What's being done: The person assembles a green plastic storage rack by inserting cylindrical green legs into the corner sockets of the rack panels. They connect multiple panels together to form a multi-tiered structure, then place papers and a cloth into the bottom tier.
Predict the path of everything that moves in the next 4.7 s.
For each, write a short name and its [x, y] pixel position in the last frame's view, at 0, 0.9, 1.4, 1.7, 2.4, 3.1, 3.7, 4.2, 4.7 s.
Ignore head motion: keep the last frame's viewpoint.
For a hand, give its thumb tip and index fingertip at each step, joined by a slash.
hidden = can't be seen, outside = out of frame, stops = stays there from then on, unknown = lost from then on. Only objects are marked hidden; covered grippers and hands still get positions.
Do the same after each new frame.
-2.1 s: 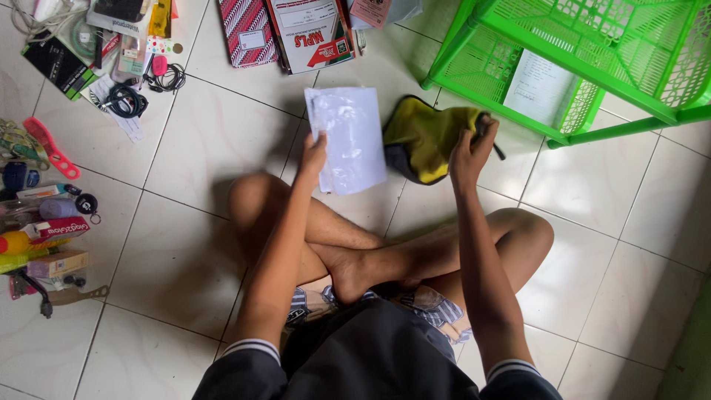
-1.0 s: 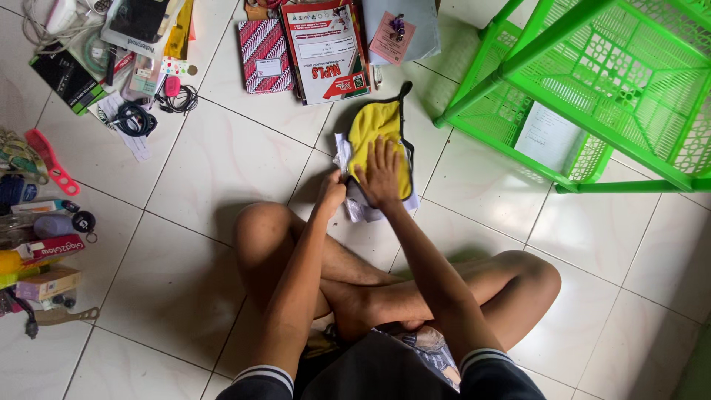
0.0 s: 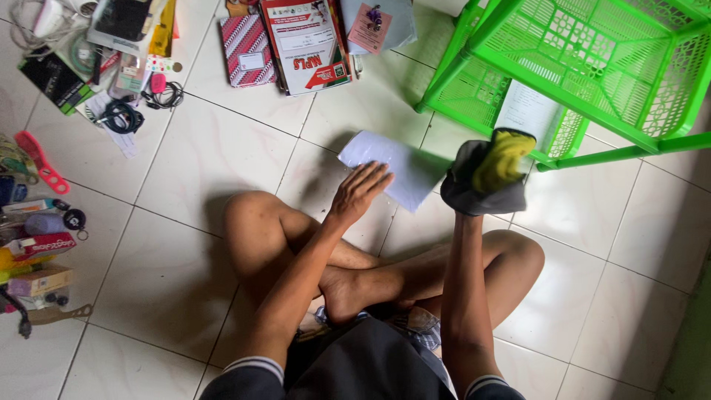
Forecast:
white papers in clear plastic sleeve: [393, 169] [386, 192] [371, 175] [368, 171] [413, 160] [485, 92] [496, 89] stops
yellow and grey cleaning cloth: [489, 172] [381, 137] [399, 158] [425, 169] [443, 183] stops
left hand: [373, 185]/[391, 173] [366, 204]/[375, 201] [366, 199]/[377, 194] [352, 195]/[365, 188] [376, 146]/[380, 140] [457, 129]/[454, 122] [415, 135]/[413, 142] [365, 155]/[359, 146] [347, 140]/[359, 118]
right hand: [478, 166]/[472, 159] [374, 168]/[379, 141] [396, 196]/[403, 170] [425, 191]/[432, 178] [441, 191]/[437, 187] [525, 87]/[518, 93] [449, 119]/[454, 116] [384, 154]/[384, 150] [398, 44]/[397, 53]

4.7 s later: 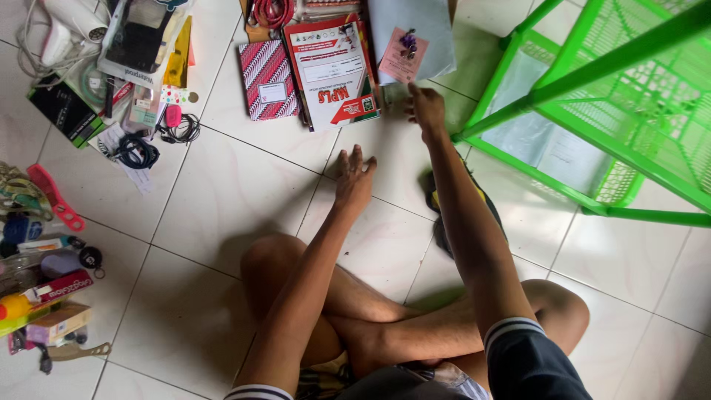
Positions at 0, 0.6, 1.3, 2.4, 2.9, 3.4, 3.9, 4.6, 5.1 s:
yellow and grey cleaning cloth: [458, 209] [458, 209] [458, 209] [446, 232] [413, 240] [424, 237] [412, 257] [445, 312] [403, 242]
pink paper card: [403, 56] [401, 48] [421, 57] [389, 261] [387, 241] [408, 273] [413, 268] [367, 234] [379, 241]
left hand: [361, 180]/[373, 158] [362, 183]/[375, 156] [364, 194]/[374, 162] [379, 229]/[382, 222] [383, 221]/[397, 210] [395, 236]/[412, 219] [395, 237]/[402, 222] [356, 222]/[365, 210] [396, 231]/[398, 216]
right hand: [412, 86]/[410, 94] [407, 71]/[411, 91] [433, 58]/[431, 72] [475, 225]/[480, 217] [404, 279]/[405, 262] [417, 273]/[422, 251] [442, 255]/[432, 230] [475, 321]/[457, 283] [445, 259]/[473, 225]

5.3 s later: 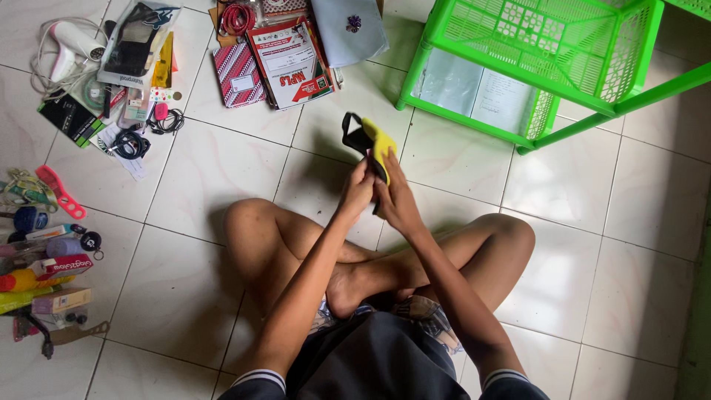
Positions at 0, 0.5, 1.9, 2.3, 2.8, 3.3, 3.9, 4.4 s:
yellow and grey cleaning cloth: [373, 144] [384, 145] [384, 130] stops
pink paper card: [355, 169] [365, 174] [514, 81] stops
small purple ornament: [353, 23] [353, 23] [353, 23] [353, 23] [375, 25] [434, 23] [518, 19] hidden
left hand: [374, 174]/[378, 163] [367, 161]/[381, 156] [374, 99]/[377, 102] [335, 67]/[339, 68] [346, 73]/[350, 76] [436, 91]/[437, 94] [376, 106]/[383, 105] [327, 98]/[332, 94]
right hand: [379, 181]/[383, 156] [373, 180]/[379, 149] [401, 110]/[407, 117] [359, 17]/outside [366, 30]/[367, 24] [467, 57]/[464, 55] [409, 94]/[405, 109] [376, 56]/[379, 66]

